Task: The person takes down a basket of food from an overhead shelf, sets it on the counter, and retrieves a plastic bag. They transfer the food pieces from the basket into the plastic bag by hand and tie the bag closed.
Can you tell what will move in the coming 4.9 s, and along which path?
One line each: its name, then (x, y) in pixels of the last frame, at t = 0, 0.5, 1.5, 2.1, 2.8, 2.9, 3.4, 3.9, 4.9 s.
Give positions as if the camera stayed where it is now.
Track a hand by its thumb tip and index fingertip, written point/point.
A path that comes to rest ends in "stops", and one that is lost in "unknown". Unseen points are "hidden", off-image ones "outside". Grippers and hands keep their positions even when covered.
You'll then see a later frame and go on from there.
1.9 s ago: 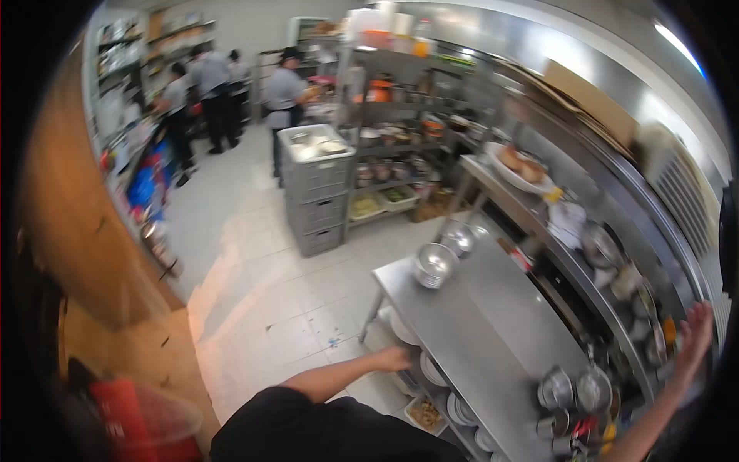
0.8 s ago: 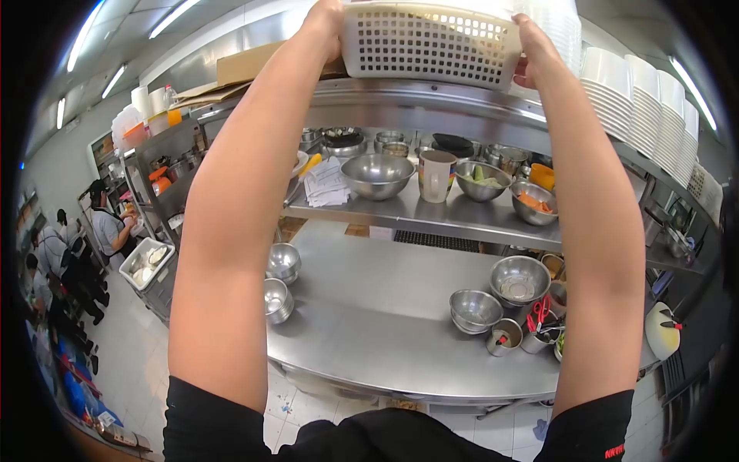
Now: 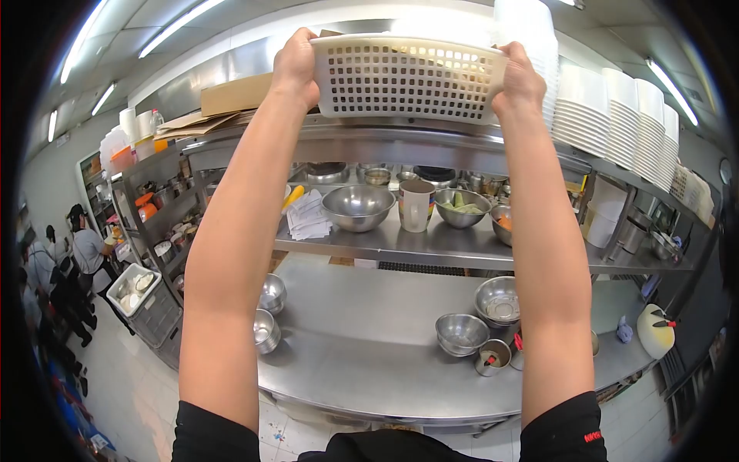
white plastic basket of fried food: (408, 79) (437, 87) (427, 372) (394, 403) (381, 370) (371, 365) (349, 349) (355, 342) (382, 344)
left hand: (314, 32)/(330, 35) (275, 19)/(333, 23) outside/(244, 362) (341, 427)/(333, 383) (328, 388)/(333, 379) (317, 378)/(320, 376) (333, 393)/(314, 369) (310, 375)/(293, 357) outside
right hand: (503, 40)/(498, 47) (564, 54)/(551, 55) outside/(582, 421) (509, 413)/(505, 411) (434, 411)/(438, 395) (415, 412)/(419, 397) (440, 370)/(437, 370) (448, 338)/(443, 340) outside

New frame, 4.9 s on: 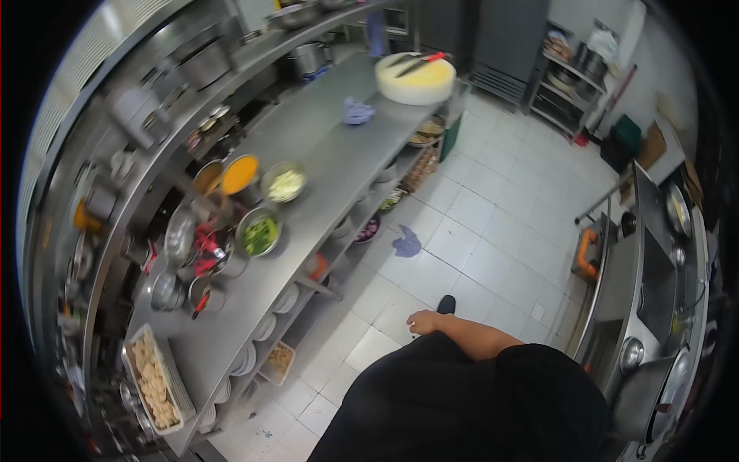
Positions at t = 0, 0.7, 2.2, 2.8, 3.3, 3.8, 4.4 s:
blue cleaning cloth: (405, 243) (405, 243) (412, 246) (435, 126) (366, 113) stops
left hand: (355, 413)/(351, 412) (401, 160)/(397, 142) (392, 153)/(385, 132) (401, 146)/(401, 124) (402, 144)/(400, 122) (481, 156)/(475, 157) (452, 60)/(440, 51)
right hand: (412, 326)/(409, 320) (548, 298)/(546, 303) (429, 239)/(426, 242) (456, 127)/(448, 112) (528, 165)/(526, 165) (572, 217)/(574, 221) (584, 143)/(584, 145)

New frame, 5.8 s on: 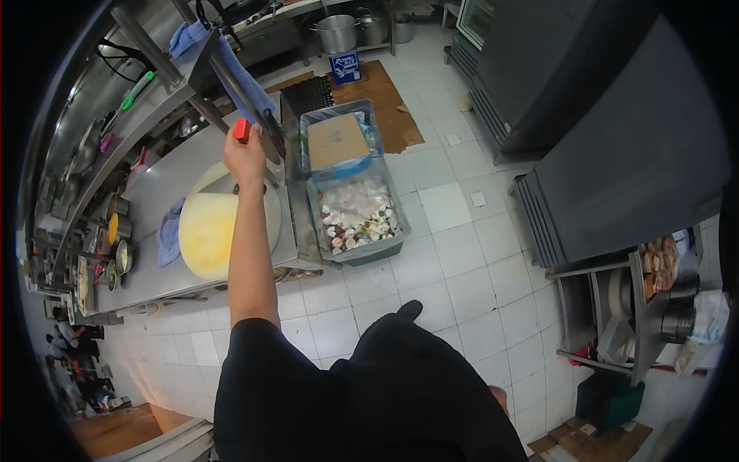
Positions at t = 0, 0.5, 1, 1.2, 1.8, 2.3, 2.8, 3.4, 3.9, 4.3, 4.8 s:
red-handled knife: (241, 132) (240, 129) (283, 161) (277, 153) stops
clear plastic bag: hidden hidden hidden hidden hidden hidden hidden (711, 320) (700, 343) (647, 390) (551, 447)
left hand: (255, 122)/(248, 123) (254, 118)/(244, 123) (281, 135)/(271, 137) (363, 146)/(342, 133) (624, 342)/(627, 337) (690, 334)/(693, 335) (703, 308)/(705, 315) (711, 316)/(711, 316) (690, 350)/(691, 346) (635, 398)/(636, 399) (566, 452)/(559, 444)

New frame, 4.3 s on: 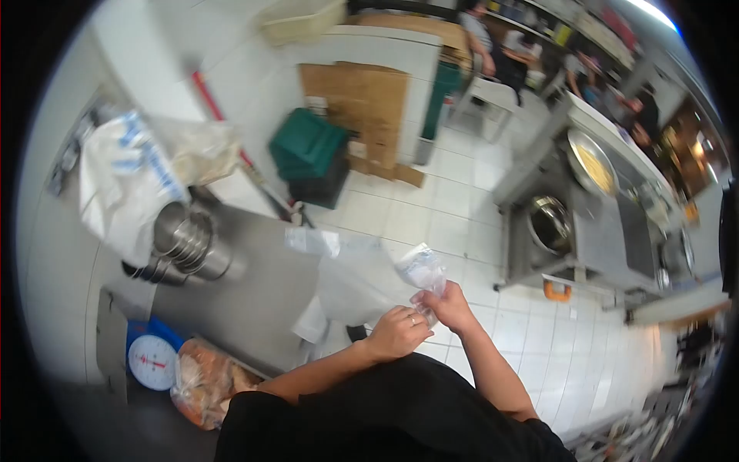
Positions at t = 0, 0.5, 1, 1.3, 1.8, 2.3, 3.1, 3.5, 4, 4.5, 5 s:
clear plastic bag: (364, 281) (556, 382) (589, 422) (613, 425) (624, 414) (651, 392) (668, 380) (670, 386) (677, 390) (678, 395) (680, 404)
left hand: (429, 335)/(424, 328) (540, 338)/(535, 350) (599, 388)/(593, 391) (618, 395)/(611, 401) (636, 395)/(632, 396) (654, 385)/(652, 385) (667, 385)/(666, 384) (669, 390)/(668, 390) (677, 389)/(676, 389) (680, 377)/(680, 376) (679, 398)/(678, 399)
right hand: (421, 289)/(417, 289) (576, 395)/(573, 393) (588, 439)/(585, 434) (620, 440)/(618, 436) (614, 437)/(616, 445) (655, 388)/(651, 389) (670, 385)/(666, 386) (670, 389)/(668, 389) (678, 392)/(676, 393) (678, 408)/(678, 408) unknown

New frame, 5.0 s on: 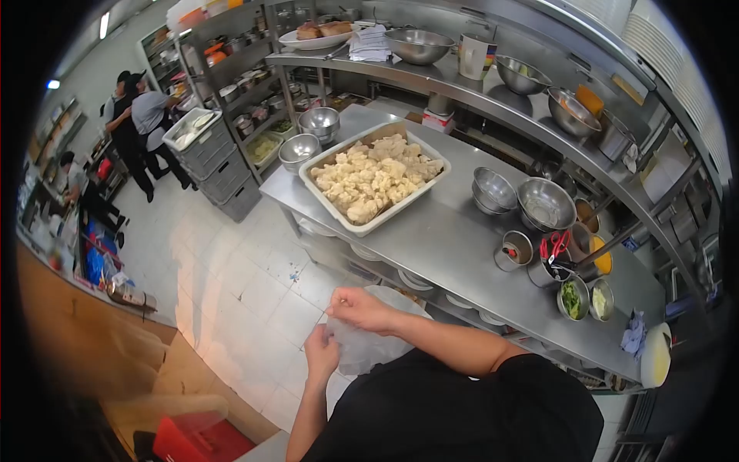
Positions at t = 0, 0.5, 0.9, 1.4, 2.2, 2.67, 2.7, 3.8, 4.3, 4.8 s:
white plastic basket of fried food: (375, 176) (375, 171) (392, 165) (396, 143) (404, 184) (424, 182) stops
clear plastic bag: (372, 331) (262, 253) (299, 159) (323, 121) (333, 126) (341, 136) (341, 137) (345, 162) (340, 161) (334, 145)
small steel mixing bowl: (494, 191) (494, 191) (494, 191) (489, 180) (471, 135) stops
handful of battered food pieces: hidden hidden hidden hidden hidden hidden hidden (439, 180) (445, 159) (365, 163)
left hand: (335, 336)/(330, 322) (229, 244)/(233, 245) (269, 144)/(271, 147) (302, 113)/(301, 117) (315, 116)/(315, 117) (325, 121)/(326, 123) (326, 122)/(327, 125) (326, 142)/(330, 143) (323, 144)/(331, 149) (313, 132)/(332, 130)
right hand: (327, 306)/(333, 310) (390, 197)/(395, 203) (427, 203)/(429, 208) (497, 190)/(500, 208) (452, 196)/(456, 190) (427, 161)/(431, 150) (405, 150)/(407, 139) (425, 183)/(438, 172) (439, 163)/(446, 151) (366, 158)/(377, 158)

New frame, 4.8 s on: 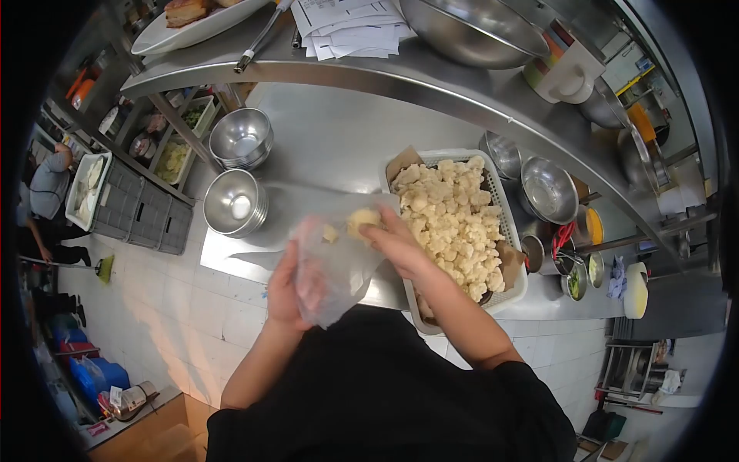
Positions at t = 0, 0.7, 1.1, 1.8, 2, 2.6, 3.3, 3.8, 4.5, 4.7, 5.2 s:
clear plastic bag: (338, 256) (329, 245) (330, 245) (326, 247) (323, 250) (322, 245) (325, 241) (338, 239) (332, 236) (334, 237) (342, 237)
handful of battered food pieces: (363, 223) (333, 231) (334, 232) (331, 233) (327, 234) (325, 234) (319, 242) (330, 241) (324, 243) (326, 243) hidden
handful of battered food pieces: hidden (408, 186) (405, 186) (405, 184) (410, 188) (394, 206) (322, 225) (331, 228) (327, 227) (328, 227) (334, 224)
handful of battered food pieces: hidden hidden hidden hidden hidden hidden hidden (421, 215) (429, 221) (455, 212) (367, 252)
left hand: (289, 241)/(316, 217) (277, 247)/(290, 231) (284, 246)/(298, 230) (294, 265)/(298, 241) (292, 264)/(288, 237) (301, 262)/(283, 224) (293, 273)/(269, 215) (315, 268)/(291, 210) (300, 271)/(275, 212) (307, 271)/(282, 211) (323, 277)/(295, 209)
right hand: (367, 220)/(373, 204) (403, 200)/(418, 157) (403, 200)/(411, 158) (403, 200)/(409, 168) (410, 198)/(420, 170) (405, 203)/(393, 187) (402, 197)/(384, 181) (415, 254)/(405, 215) (429, 231)/(436, 204) (449, 215)/(460, 194) (350, 224)/(337, 225)

